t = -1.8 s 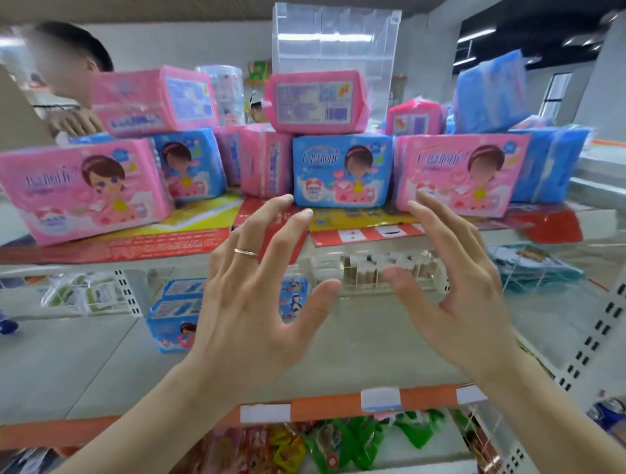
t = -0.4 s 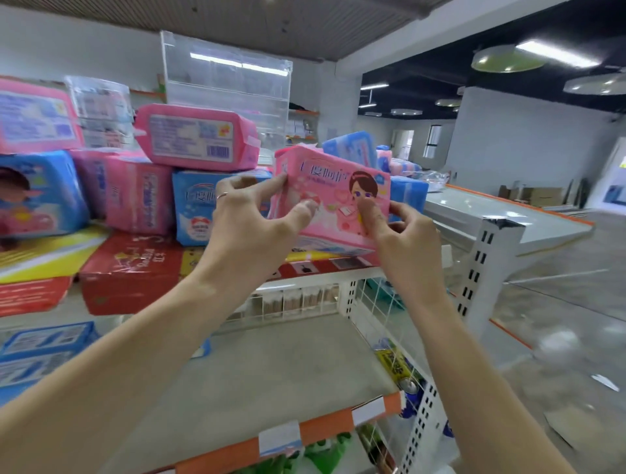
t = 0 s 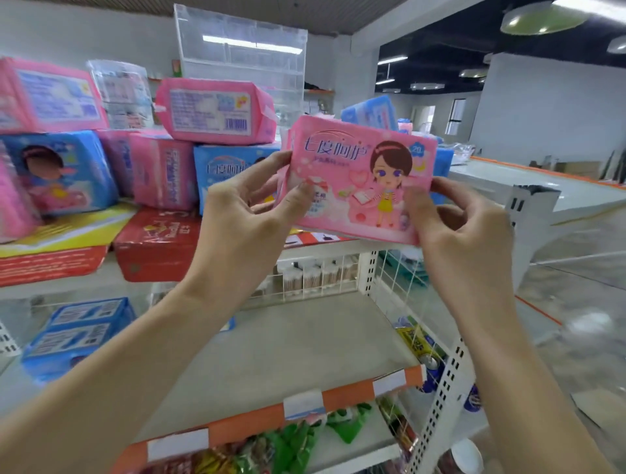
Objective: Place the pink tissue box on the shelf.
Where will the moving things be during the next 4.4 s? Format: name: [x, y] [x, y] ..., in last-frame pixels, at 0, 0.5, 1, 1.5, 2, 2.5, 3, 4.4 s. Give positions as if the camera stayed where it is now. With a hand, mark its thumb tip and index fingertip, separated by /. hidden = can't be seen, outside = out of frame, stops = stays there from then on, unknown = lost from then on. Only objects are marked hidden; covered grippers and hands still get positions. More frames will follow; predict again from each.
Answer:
pink tissue pack: [360, 181] [400, 306] [283, 418] outside outside [327, 444] [352, 425] [303, 307]
left hand: [312, 188]/[308, 155] [375, 324]/[343, 276] [258, 426]/[242, 409] outside outside [306, 468]/[284, 427] [341, 441]/[310, 421] [285, 324]/[282, 311]
right hand: [409, 179]/[410, 192] [469, 320]/[472, 284] [326, 408]/[337, 403] [221, 468]/[247, 452] [270, 456]/outside [369, 452]/[368, 430] [384, 412]/[381, 405] [319, 312]/[320, 311]

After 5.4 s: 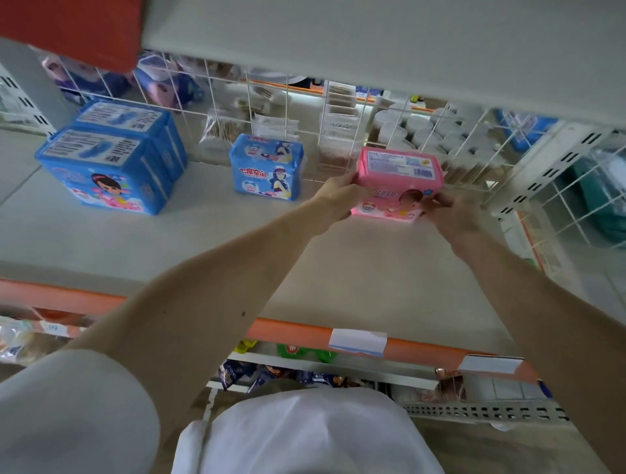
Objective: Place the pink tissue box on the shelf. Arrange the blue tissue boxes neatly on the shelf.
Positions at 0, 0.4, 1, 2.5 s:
pink tissue pack: [396, 184] [397, 184] [401, 198] [401, 198]
left hand: [369, 196]/[376, 180] [356, 207]/[342, 184] [372, 256]/[363, 211] unknown
right hand: [423, 205]/[414, 201] [434, 198]/[435, 196] [416, 258]/[437, 226] unknown

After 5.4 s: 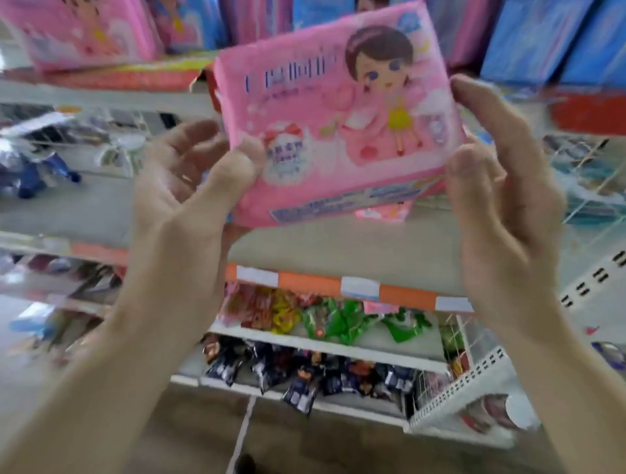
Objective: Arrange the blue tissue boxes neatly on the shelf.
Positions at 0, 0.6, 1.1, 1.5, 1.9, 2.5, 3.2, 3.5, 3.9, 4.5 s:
pink tissue pack: [337, 115] [279, 273] [193, 295] [133, 289] [130, 288] [258, 306] [302, 318] [266, 305] [191, 321] [168, 340]
left hand: [256, 150]/[236, 127] [243, 304]/[224, 266] [161, 315]/[155, 273] [110, 322]/[130, 288] [106, 332]/[132, 293] [232, 322]/[241, 264] [253, 343]/[250, 283] [235, 351]/[251, 317] [168, 344]/[182, 303] [144, 377]/[160, 297]
right hand: [448, 154]/[457, 86] [353, 276]/[355, 237] [230, 289]/[252, 250] [156, 298]/[183, 244] [148, 306]/[181, 252] [274, 333]/[313, 249] [310, 314]/[319, 286] [276, 294]/[292, 293] [203, 327]/[250, 301] [154, 372]/[227, 310]

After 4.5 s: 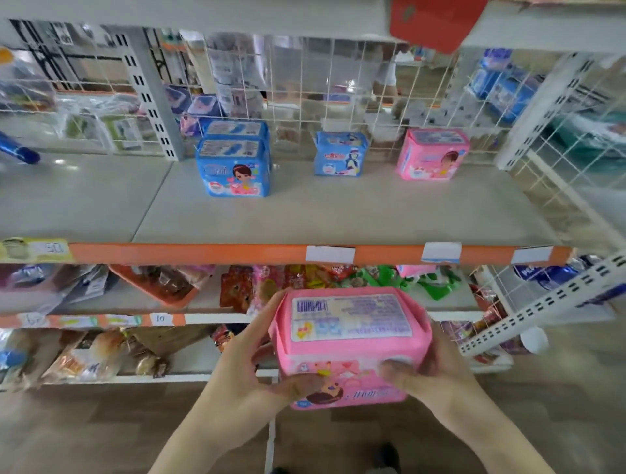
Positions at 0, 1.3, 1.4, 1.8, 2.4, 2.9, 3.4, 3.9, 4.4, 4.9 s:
pink tissue pack: [350, 345] [537, 292] [543, 282] [522, 263] [451, 191] [429, 199] [462, 191] [461, 176] [445, 173] [446, 173]
left hand: [322, 394]/[295, 294] [523, 328]/[469, 281] [533, 312]/[472, 268] [533, 222]/[514, 246] [523, 219]/[455, 169] [437, 218]/[407, 186] [455, 191]/[424, 175] [444, 181]/[441, 159] [430, 179]/[424, 162] [430, 179]/[425, 165]
right hand: [379, 388]/[380, 297] [598, 284]/[540, 255] [608, 280]/[541, 252] [514, 296]/[521, 236] [284, 284]/[312, 249] [485, 212]/[497, 185] [499, 188]/[487, 173] [484, 184]/[480, 161] [466, 184]/[460, 164] [464, 186]/[463, 163]

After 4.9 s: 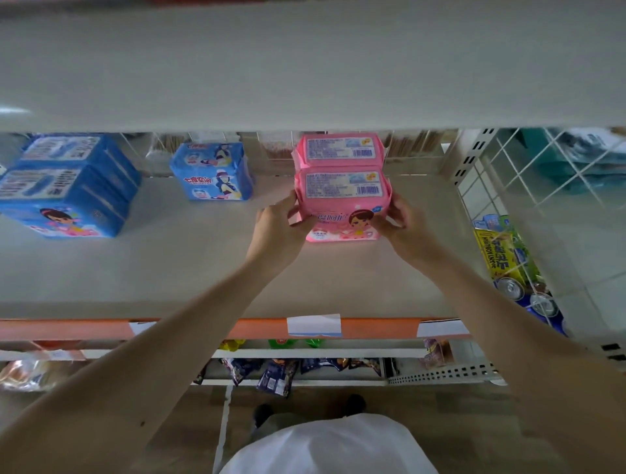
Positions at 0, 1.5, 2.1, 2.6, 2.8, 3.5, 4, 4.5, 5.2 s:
left hand: [315, 216]/[312, 193] [293, 243]/[275, 212] [288, 271]/[276, 221] [320, 326]/[293, 251] [332, 404]/[285, 299] unknown
right hand: [372, 219]/[370, 187] [339, 226]/[375, 185] [313, 274]/[364, 220] [359, 345]/[397, 263] [389, 384]/[420, 286] unknown

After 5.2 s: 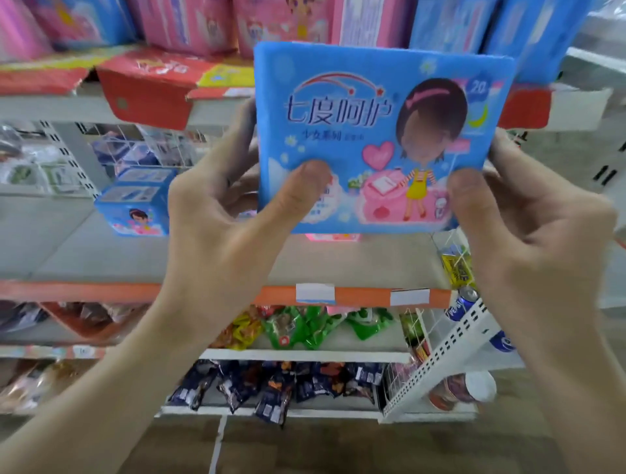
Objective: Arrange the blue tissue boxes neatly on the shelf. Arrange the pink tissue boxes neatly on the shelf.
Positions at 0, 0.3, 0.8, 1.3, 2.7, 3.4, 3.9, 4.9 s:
blue tissue pack: [379, 140] [355, 235] [300, 294] [238, 302] [172, 271] [147, 258] [111, 251] [130, 235]
left hand: [313, 162]/[293, 112] [309, 254]/[299, 220] [253, 304]/[235, 258] [182, 312]/[182, 272] [118, 281]/[140, 272] [99, 263]/[113, 257] [60, 254]/[70, 243] [86, 247]/[90, 226]
right hand: [462, 166]/[460, 122] [425, 255]/[435, 217] [338, 296]/[343, 252] [261, 301]/[269, 270] [195, 258]/[194, 248] [172, 245]/[164, 230] [124, 242]/[131, 228] [137, 246]/[149, 225]

